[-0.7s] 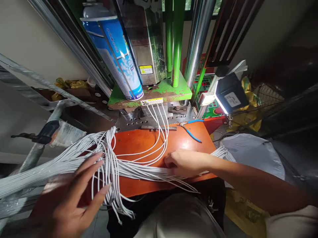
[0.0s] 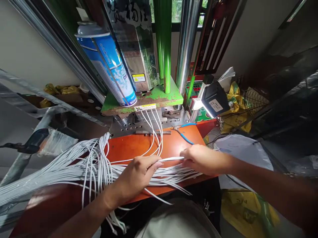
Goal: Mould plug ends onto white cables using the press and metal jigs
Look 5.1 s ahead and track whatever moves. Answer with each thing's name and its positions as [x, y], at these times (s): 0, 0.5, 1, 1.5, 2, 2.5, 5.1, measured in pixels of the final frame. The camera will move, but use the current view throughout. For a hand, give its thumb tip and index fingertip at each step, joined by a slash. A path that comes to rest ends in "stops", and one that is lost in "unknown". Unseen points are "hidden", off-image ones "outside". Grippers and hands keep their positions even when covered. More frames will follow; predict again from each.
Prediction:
metal jig bar: [153, 132] [153, 132] [153, 132] [153, 132] [153, 132] [166, 138] [177, 140]
bunch of three white cables: [169, 159] [175, 174] [179, 178] [179, 169] [171, 178] [165, 179] [169, 172]
left hand: [161, 163]/[164, 167] [176, 186]/[178, 189] [181, 175]/[181, 187] [186, 166]/[189, 183] [180, 157]/[175, 166] [176, 146]/[171, 152] [183, 142]/[178, 153]
right hand: [183, 162]/[187, 164] [195, 170]/[205, 179] [193, 167]/[200, 174] [182, 150]/[180, 150] [169, 147]/[170, 154] [178, 143]/[177, 144] [188, 150]/[181, 145]

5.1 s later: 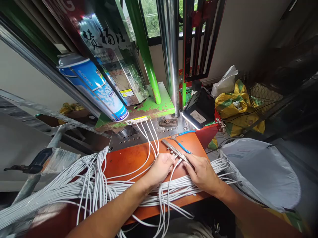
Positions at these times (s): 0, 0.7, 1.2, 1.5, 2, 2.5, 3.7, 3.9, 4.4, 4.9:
metal jig bar: hidden hidden hidden hidden hidden hidden hidden hidden [147, 112] [156, 123]
bunch of four white cables: [153, 144] [153, 144] [153, 144] [153, 144] [153, 144] [153, 144] [140, 142] [135, 141] [131, 147] [130, 157]
bunch of three white cables: [164, 188] [163, 187] [166, 185] [168, 187] [169, 189] [175, 184] [174, 176] stops
left hand: [179, 153]/[175, 165] [172, 150]/[170, 162] [170, 164]/[167, 165] [161, 180]/[159, 174] [166, 177]/[164, 177] [180, 191]/[180, 188] [144, 118]/[146, 122] [141, 115]/[143, 119] [139, 126]/[145, 130] [143, 138]/[154, 146]
right hand: [186, 162]/[178, 156] [186, 161]/[179, 154] [187, 157]/[184, 157] [187, 157]/[184, 157] [186, 157]/[183, 158] [189, 154]/[185, 156] unknown

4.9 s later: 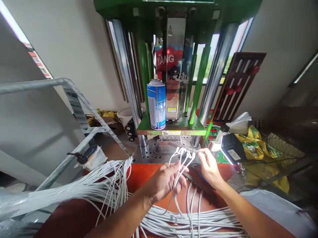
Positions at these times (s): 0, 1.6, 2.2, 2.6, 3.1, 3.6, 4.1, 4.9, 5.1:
metal jig bar: [188, 149] [211, 167] stops
bunch of four white cables: [179, 172] [200, 184] [213, 174] [208, 168] [197, 162] [193, 161] [192, 161] stops
left hand: [181, 159]/[185, 169] [185, 189]/[185, 206] [193, 170]/[190, 180] [191, 173]/[185, 184] [185, 167]/[183, 172] [182, 166]/[181, 175] [180, 168]/[174, 182] [179, 168]/[178, 178] [178, 168]/[175, 180]

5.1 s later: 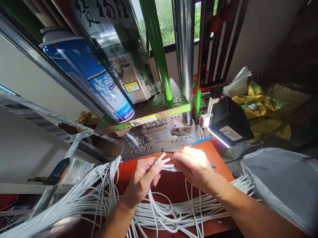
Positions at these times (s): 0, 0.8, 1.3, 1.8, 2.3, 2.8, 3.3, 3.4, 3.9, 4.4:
left hand: [162, 162]/[162, 175] [162, 165]/[164, 174] [165, 165]/[166, 174] [164, 165]/[169, 167] [163, 165]/[165, 174] [163, 165]/[158, 179] [162, 163]/[166, 168] [162, 163]/[165, 167] [163, 166]/[168, 162] [165, 167]/[161, 180]
right hand: [177, 159]/[172, 163] [176, 162]/[171, 162] [184, 149]/[182, 152] [177, 162]/[171, 164] [182, 155]/[180, 159] [176, 162]/[175, 167] [180, 156]/[178, 161] [178, 159]/[176, 163] [177, 160]/[173, 163] [177, 166]/[176, 172]

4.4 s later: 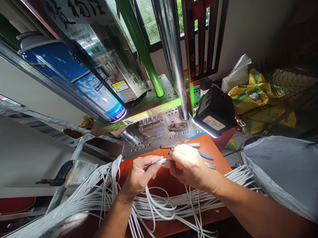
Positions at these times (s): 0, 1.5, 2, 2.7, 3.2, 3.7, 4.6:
metal jig bar: [205, 164] [183, 157] [190, 161] [183, 158] [186, 159] stops
bunch of four white cables: [156, 163] [124, 176] stops
bunch of three white cables: [193, 200] [191, 195] [192, 179] [193, 196] [189, 196] [188, 200] [193, 214]
single white cable: hidden hidden hidden [157, 203] [165, 197] [165, 200] [174, 171]
left hand: [161, 163]/[158, 174] [155, 189]/[159, 180] unknown
right hand: [172, 160]/[171, 166] [203, 166]/[204, 173] [164, 213]/[162, 209] [199, 174]/[192, 172] [202, 170]/[198, 169] [201, 176]/[204, 183] [202, 174]/[195, 171]

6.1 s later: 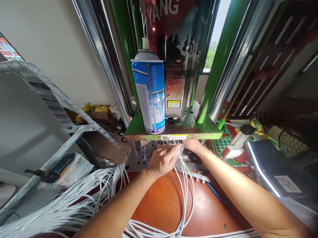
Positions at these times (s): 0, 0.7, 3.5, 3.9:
metal jig bar: [194, 175] [194, 175] [194, 175] [209, 182]
left hand: [177, 153]/[183, 147] [171, 148]/[171, 141] unknown
right hand: [177, 133]/[176, 132] [176, 143]/[173, 144] outside outside

